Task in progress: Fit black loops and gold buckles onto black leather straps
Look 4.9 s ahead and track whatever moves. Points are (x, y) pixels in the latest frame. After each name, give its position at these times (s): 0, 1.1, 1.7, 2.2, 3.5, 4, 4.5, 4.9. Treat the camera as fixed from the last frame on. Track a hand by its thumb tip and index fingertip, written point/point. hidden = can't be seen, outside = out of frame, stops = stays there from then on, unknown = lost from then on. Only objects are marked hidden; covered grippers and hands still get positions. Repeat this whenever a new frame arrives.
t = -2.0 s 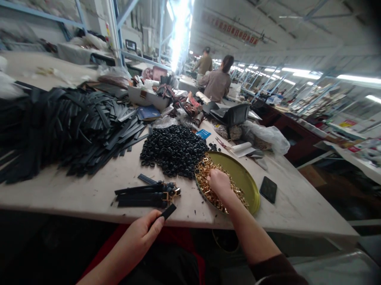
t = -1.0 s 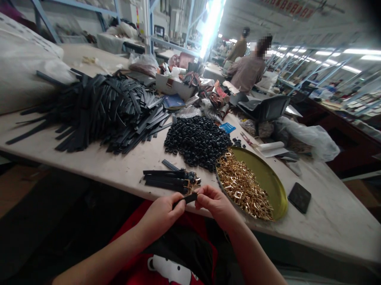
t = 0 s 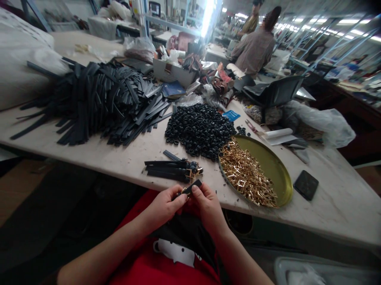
black leather strap: (188, 191) (190, 190) (191, 179) (188, 171) hidden hidden hidden (197, 182)
gold buckle: (185, 194) (185, 192) hidden hidden hidden hidden hidden (205, 183)
small black loop: hidden hidden hidden (205, 163) hidden hidden hidden (204, 179)
left hand: (189, 195)/(187, 201) (190, 198)/(188, 204) (191, 178)/(193, 180) (193, 171)/(192, 179) unknown
right hand: (194, 187)/(191, 190) (190, 191)/(193, 193) (207, 162)/(204, 165) (207, 161)/(206, 160) unknown

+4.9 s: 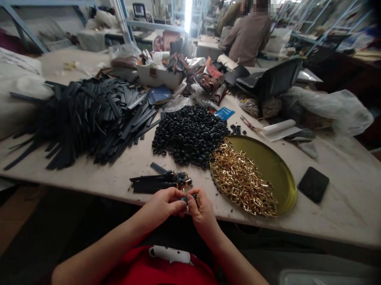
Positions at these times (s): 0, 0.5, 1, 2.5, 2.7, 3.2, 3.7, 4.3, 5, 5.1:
black leather strap: (182, 200) (183, 206) (161, 183) (150, 174) stops
black leather strap: hidden hidden hidden (163, 210) (146, 230) (164, 186) (168, 194) (179, 205) (185, 204) (187, 206)
gold buckle: (194, 197) (196, 204) (174, 178) (174, 169) stops
small black loop: (185, 199) (185, 206) (163, 183) hidden hidden hidden hidden hidden hidden hidden
small black loop: hidden hidden hidden hidden hidden (190, 166) (182, 187) hidden hidden hidden
left hand: (187, 205)/(188, 202) (187, 211)/(188, 209) (163, 188)/(163, 187) (164, 218)/(170, 218) (165, 204)/(171, 204) (167, 187)/(171, 188) (168, 198)/(173, 203) (175, 206)/(180, 196) (184, 206)/(183, 213) (185, 209)/(184, 215)
right hand: (189, 195)/(189, 198) (189, 205)/(186, 207) (166, 184)/(165, 182) (181, 187)/(181, 189) (197, 168)/(196, 167) (191, 169)/(194, 169) (185, 186)/(187, 187) (177, 212)/(180, 193) (230, 182)/(229, 181) (229, 181)/(228, 183)

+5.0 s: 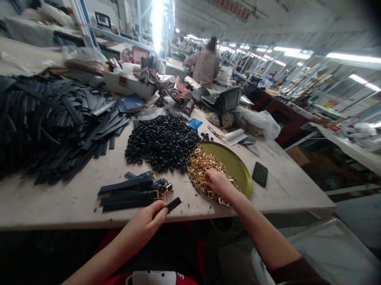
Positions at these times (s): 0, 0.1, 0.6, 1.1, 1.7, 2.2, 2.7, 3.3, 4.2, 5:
black leather strap: (170, 207) (172, 208) (159, 222) (161, 215) (161, 210) (158, 227) (157, 215) (155, 202) (155, 228) (154, 218)
gold buckle: hidden hidden (169, 212) (159, 219) (157, 213) (153, 228) hidden hidden hidden (151, 217)
small black loop: hidden hidden hidden hidden hidden hidden hidden (176, 181) (164, 220) (159, 216)
left hand: (169, 209)/(168, 217) (171, 211)/(169, 219) (163, 223)/(166, 228) (160, 221)/(160, 228) (161, 213)/(158, 223) (159, 232)/(154, 243) (158, 219)/(160, 221) (155, 202)/(158, 209) (157, 229)/(160, 233) (152, 218)/(151, 210)
right hand: (206, 181)/(206, 181) (206, 181)/(205, 182) (170, 214)/(170, 211) (163, 216)/(165, 219) (166, 204)/(165, 210) (159, 228)/(164, 227) (176, 187)/(172, 194) (177, 182)/(175, 180) (166, 224)/(168, 216) (165, 206)/(158, 215)

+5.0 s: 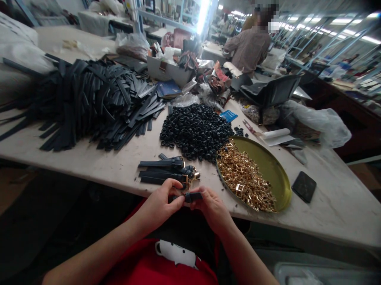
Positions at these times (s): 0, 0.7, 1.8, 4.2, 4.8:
black leather strap: (186, 197) (181, 215) (175, 185) hidden hidden
gold buckle: (183, 196) (196, 211) hidden hidden hidden
small black loop: (191, 197) (187, 215) hidden hidden hidden
left hand: (184, 197)/(183, 189) (186, 223)/(187, 217) (178, 191)/(175, 199) unknown
right hand: (199, 189)/(189, 195) (191, 209)/(196, 208) (182, 185)/(178, 181) (173, 185)/(174, 174) (180, 177)/(181, 168)

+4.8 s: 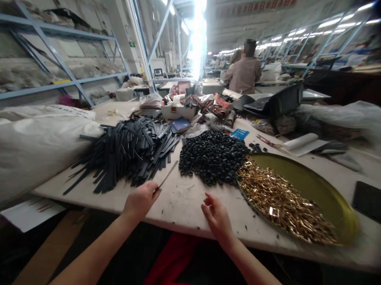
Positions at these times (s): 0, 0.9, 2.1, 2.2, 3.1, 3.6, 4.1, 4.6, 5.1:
black leather strap: (162, 183) (179, 222) (166, 224) (168, 233) (203, 206) (203, 207) (208, 211) (206, 218) (205, 220)
gold buckle: hidden hidden hidden hidden hidden hidden (219, 219) (214, 224) (215, 210)
small black loop: hidden (206, 179) (205, 219) (205, 224) hidden hidden hidden hidden hidden
left hand: (159, 190)/(156, 192) (188, 207)/(191, 207) (201, 219)/(199, 218) (204, 226)/(203, 222) (206, 207)/(206, 215) (207, 207)/(206, 215) (216, 215)/(213, 222) (213, 223)/(215, 224) (205, 222)/(203, 236)
right hand: (204, 204)/(203, 195) (206, 181)/(206, 184) (208, 221)/(207, 217) (209, 223)/(208, 220) (239, 201)/(238, 198) (251, 188)/(253, 193) (221, 214)/(221, 219) (218, 226)/(215, 218) (220, 208)/(221, 209)

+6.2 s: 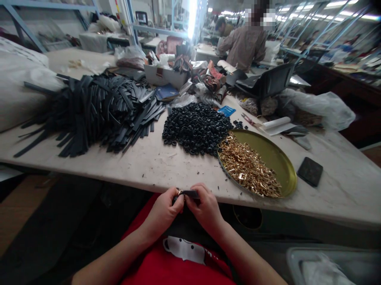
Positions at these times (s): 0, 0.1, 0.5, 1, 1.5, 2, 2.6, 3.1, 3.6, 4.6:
black leather strap: (183, 194) (185, 196) (188, 183) (185, 170) (180, 173) (175, 168) (181, 166) (185, 173) (182, 183) (184, 184)
gold buckle: (179, 192) (180, 195) (182, 180) hidden hidden hidden hidden hidden (180, 182) (198, 176)
small black loop: hidden hidden hidden hidden hidden (195, 162) (188, 162) (189, 171) (187, 183) (189, 182)
left hand: (185, 195)/(181, 205) (186, 198)/(181, 207) (187, 183)/(185, 181) (188, 169)/(185, 177) (183, 173)/(180, 181) (178, 168)/(177, 176) (182, 167)/(180, 175) (187, 176)/(187, 181) (184, 183)/(180, 184) (188, 188)/(190, 185)
right hand: (189, 197)/(190, 197) (189, 198)/(190, 200) (192, 182)/(190, 184) (203, 153)/(203, 152) (209, 157)/(207, 156) (196, 162)/(192, 158) (190, 160)/(190, 160) (189, 172)/(189, 169) (197, 175)/(188, 180) (190, 180)/(193, 176)

